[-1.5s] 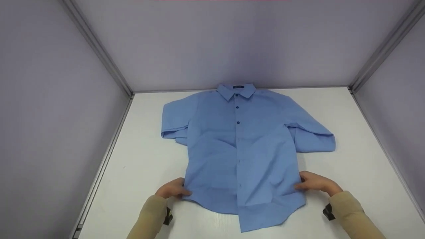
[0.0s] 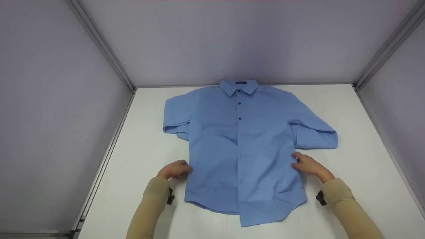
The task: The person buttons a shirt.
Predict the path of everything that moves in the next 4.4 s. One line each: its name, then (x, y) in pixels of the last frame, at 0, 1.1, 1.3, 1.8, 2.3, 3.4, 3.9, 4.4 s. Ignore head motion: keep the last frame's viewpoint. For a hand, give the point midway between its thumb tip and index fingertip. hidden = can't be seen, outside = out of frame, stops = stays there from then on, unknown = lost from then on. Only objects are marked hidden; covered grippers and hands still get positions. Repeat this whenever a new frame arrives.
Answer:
left hand: (188, 167) (178, 143) (181, 143) (175, 146) (189, 143) (187, 164) (186, 175) (187, 178)
right hand: (292, 159) (308, 139) (301, 136) (299, 136) (302, 137) (297, 160) (299, 170) (297, 176)

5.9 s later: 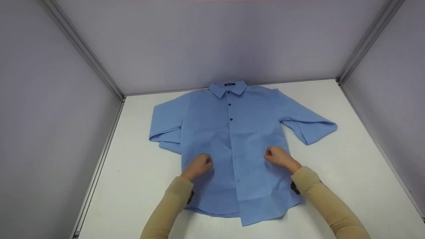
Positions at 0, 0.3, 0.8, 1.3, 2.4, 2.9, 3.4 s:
left hand: (209, 163) (227, 155) (232, 143) (237, 142) unknown
right hand: (265, 156) (244, 150) (239, 147) (238, 135) (238, 138) (238, 137) (234, 135)

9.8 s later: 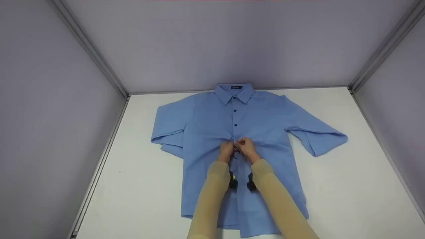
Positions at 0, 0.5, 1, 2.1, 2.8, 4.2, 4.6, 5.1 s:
left hand: (233, 146) (232, 146) (232, 146) (233, 150) (231, 165) stops
right hand: (235, 142) (236, 144) (237, 143) (236, 145) (238, 160) (235, 167) (234, 168) (241, 162)

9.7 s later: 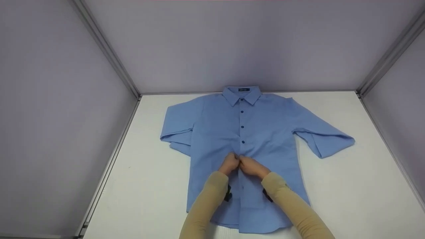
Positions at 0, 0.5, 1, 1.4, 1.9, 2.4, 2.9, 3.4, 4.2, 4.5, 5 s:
right hand: (235, 161) (235, 162) (236, 161) (239, 163) (241, 162) (237, 161) (236, 162) (240, 164) stops

